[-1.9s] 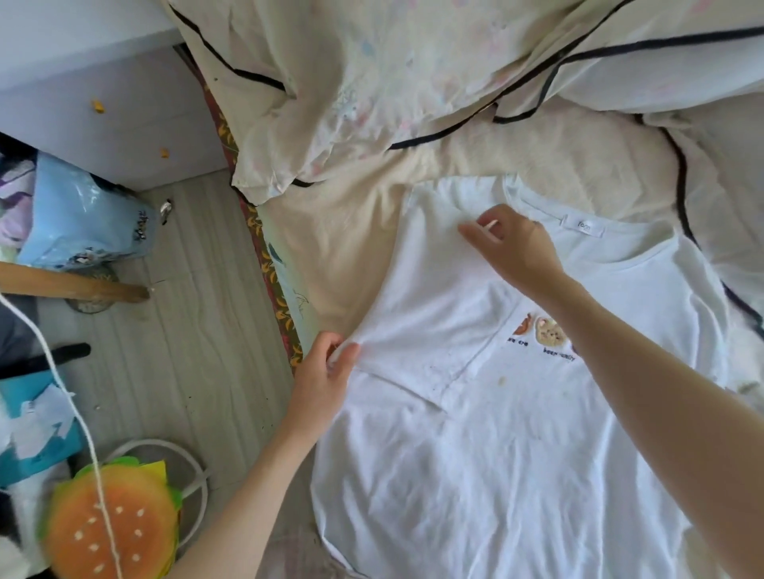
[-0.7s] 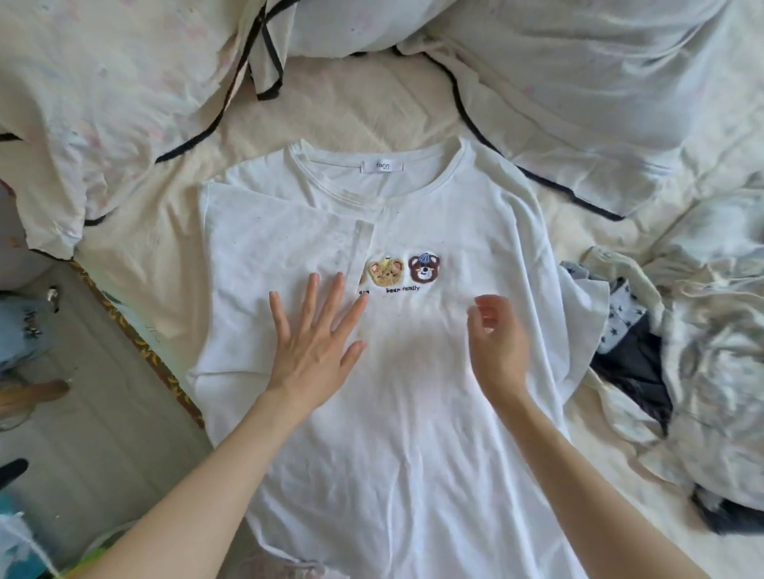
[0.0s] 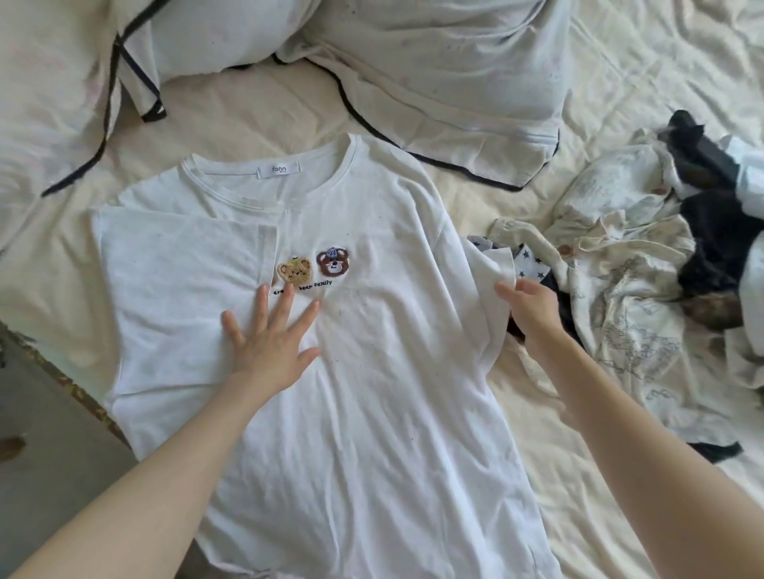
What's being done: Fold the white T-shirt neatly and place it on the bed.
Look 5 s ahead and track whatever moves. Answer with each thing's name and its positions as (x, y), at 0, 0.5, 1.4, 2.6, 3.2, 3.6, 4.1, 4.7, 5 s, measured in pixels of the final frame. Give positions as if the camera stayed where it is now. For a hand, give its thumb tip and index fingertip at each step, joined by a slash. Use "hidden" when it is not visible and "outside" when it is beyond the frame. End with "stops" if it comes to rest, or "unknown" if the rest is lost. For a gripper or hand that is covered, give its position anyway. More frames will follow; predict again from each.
white T-shirt with bear patches: (316, 370) (327, 380) (308, 367) (325, 344) (326, 352) (319, 356) (318, 358) (317, 373) (321, 386)
left hand: (319, 342)/(314, 296) (302, 314)/(309, 299) (299, 307)/(304, 305) (432, 165)/(422, 160) (333, 191)/(319, 200) (325, 221)/(306, 211) (285, 408)/(281, 375) (181, 463)/(160, 458) (203, 550)/(205, 543)
right hand: (500, 285)/(503, 297) (476, 246)/(478, 247) (424, 326)/(423, 327) (457, 310)/(462, 308) (392, 341)/(394, 336) (396, 346)/(396, 361) (376, 410)/(380, 365) (475, 470)/(481, 441) (509, 475)/(521, 470)

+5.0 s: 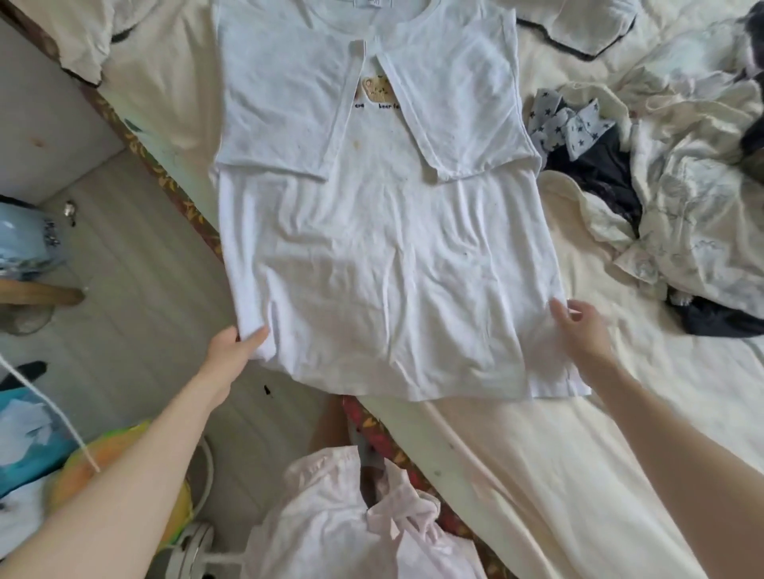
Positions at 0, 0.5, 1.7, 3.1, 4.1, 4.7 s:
white T-shirt with bear patches: (388, 197) (389, 211) (405, 236) (388, 132) (385, 105) (388, 119)
left hand: (266, 325)/(264, 330) (173, 359)/(186, 384) (106, 337)/(99, 366) (176, 46)/(170, 20) outside outside
right hand: (551, 301)/(559, 311) (614, 317)/(602, 334) (696, 322)/(708, 350) (576, 88)/(575, 59) (597, 55)/(603, 35) (583, 4)/(576, 27)

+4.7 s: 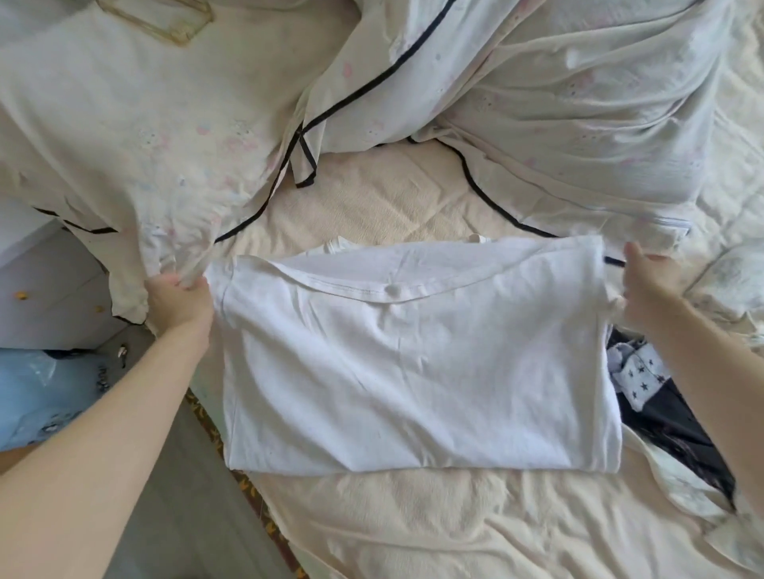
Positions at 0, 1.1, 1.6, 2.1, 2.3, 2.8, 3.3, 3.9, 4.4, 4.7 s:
white T-shirt with bear patches: (418, 364) (413, 348) (411, 354) (415, 396) (421, 396) (429, 398) (417, 390) (421, 387) (421, 383) (409, 405)
left hand: (192, 280)/(193, 279) (246, 409)/(224, 387) (246, 463)/(255, 464) (186, 518)/(196, 517) (214, 500)/(202, 491) (225, 294)/(234, 309) (184, 288)/(185, 287) (233, 382)/(229, 382) (243, 473)/(244, 466) (223, 495)/(222, 497)
right hand: (629, 241)/(622, 254) (583, 424)/(588, 403) (602, 455)/(598, 457) (683, 495)/(684, 498) (679, 487)/(676, 498) (599, 286)/(609, 303) (635, 288)/(645, 281) (533, 376)/(551, 346) (399, 505)/(404, 465) (401, 511)/(410, 465)

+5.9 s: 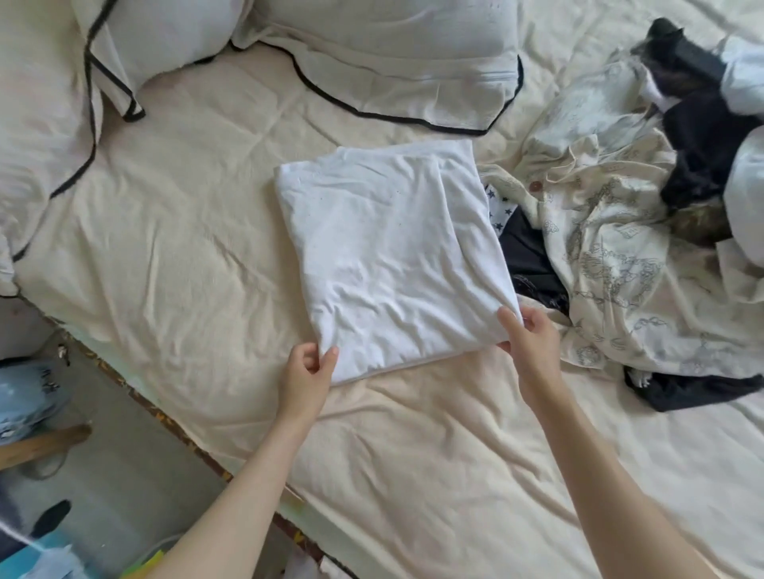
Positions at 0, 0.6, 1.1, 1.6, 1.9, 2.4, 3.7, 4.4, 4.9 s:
white T-shirt with bear patches: (394, 257) (376, 278) (289, 316) (70, 223) (298, 410) (293, 419) (306, 334) (317, 333) (312, 334)
left hand: (335, 348)/(324, 349) (274, 360)/(285, 366) (98, 292)/(99, 312) outside (189, 504)/(199, 506) (175, 502)/(176, 498) (213, 339)/(207, 341) (278, 328)/(264, 288) (236, 332)/(211, 294)
right hand: (497, 310)/(496, 310) (472, 345)/(466, 353) (483, 258)/(499, 253) (398, 161)/(376, 126) (415, 469)/(416, 463) (418, 464)/(435, 430) (335, 319)/(342, 289) (352, 317)/(362, 280) (372, 334)/(381, 296)

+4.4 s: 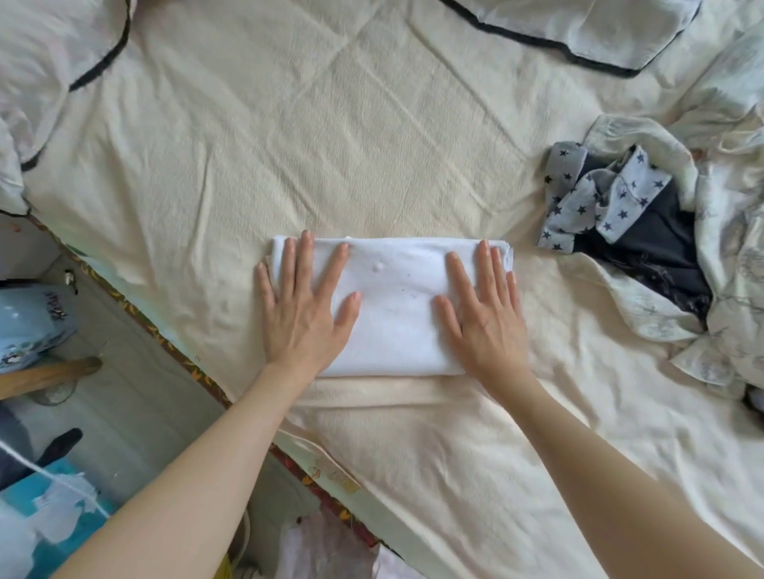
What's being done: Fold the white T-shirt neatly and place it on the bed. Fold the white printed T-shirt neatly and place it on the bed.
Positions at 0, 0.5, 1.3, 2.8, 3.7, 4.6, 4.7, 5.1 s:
white T-shirt with bear patches: (394, 306) (389, 306) (385, 337) outside outside outside stops
left hand: (349, 294)/(336, 244) (304, 295)/(278, 245) (269, 326)/(258, 297) outside outside outside outside (609, 441)/(639, 369)
right hand: (442, 292)/(454, 248) (462, 315)/(478, 270) (483, 325)/(503, 294) outside outside outside outside outside

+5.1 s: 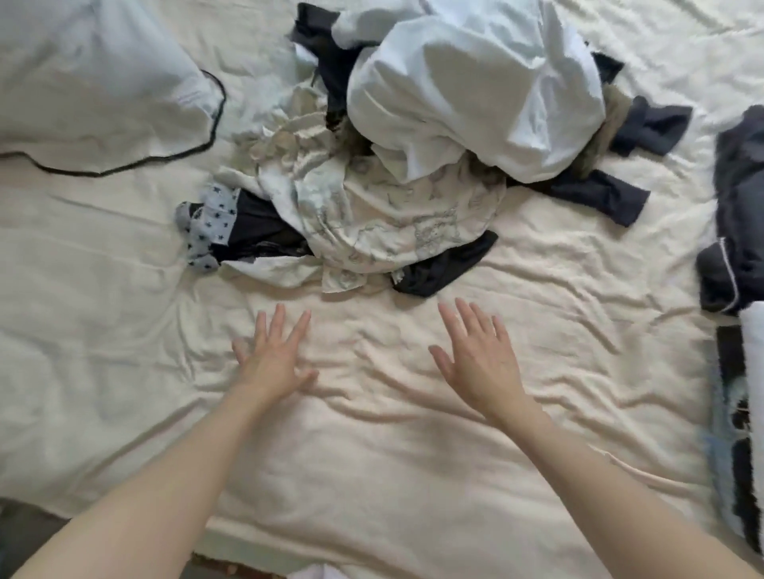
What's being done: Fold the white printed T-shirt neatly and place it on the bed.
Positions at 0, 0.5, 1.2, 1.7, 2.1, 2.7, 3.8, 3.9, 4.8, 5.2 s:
white T-shirt with dark lettering: (472, 86) (481, 87) (470, 96) (423, 136) (61, 387) outside outside outside outside outside
left hand: (319, 368)/(305, 307) (323, 349)/(308, 286) (279, 285)/(281, 257) unknown
right hand: (431, 341)/(442, 294) (403, 149)/(418, 151) (454, 152)/(447, 155) unknown

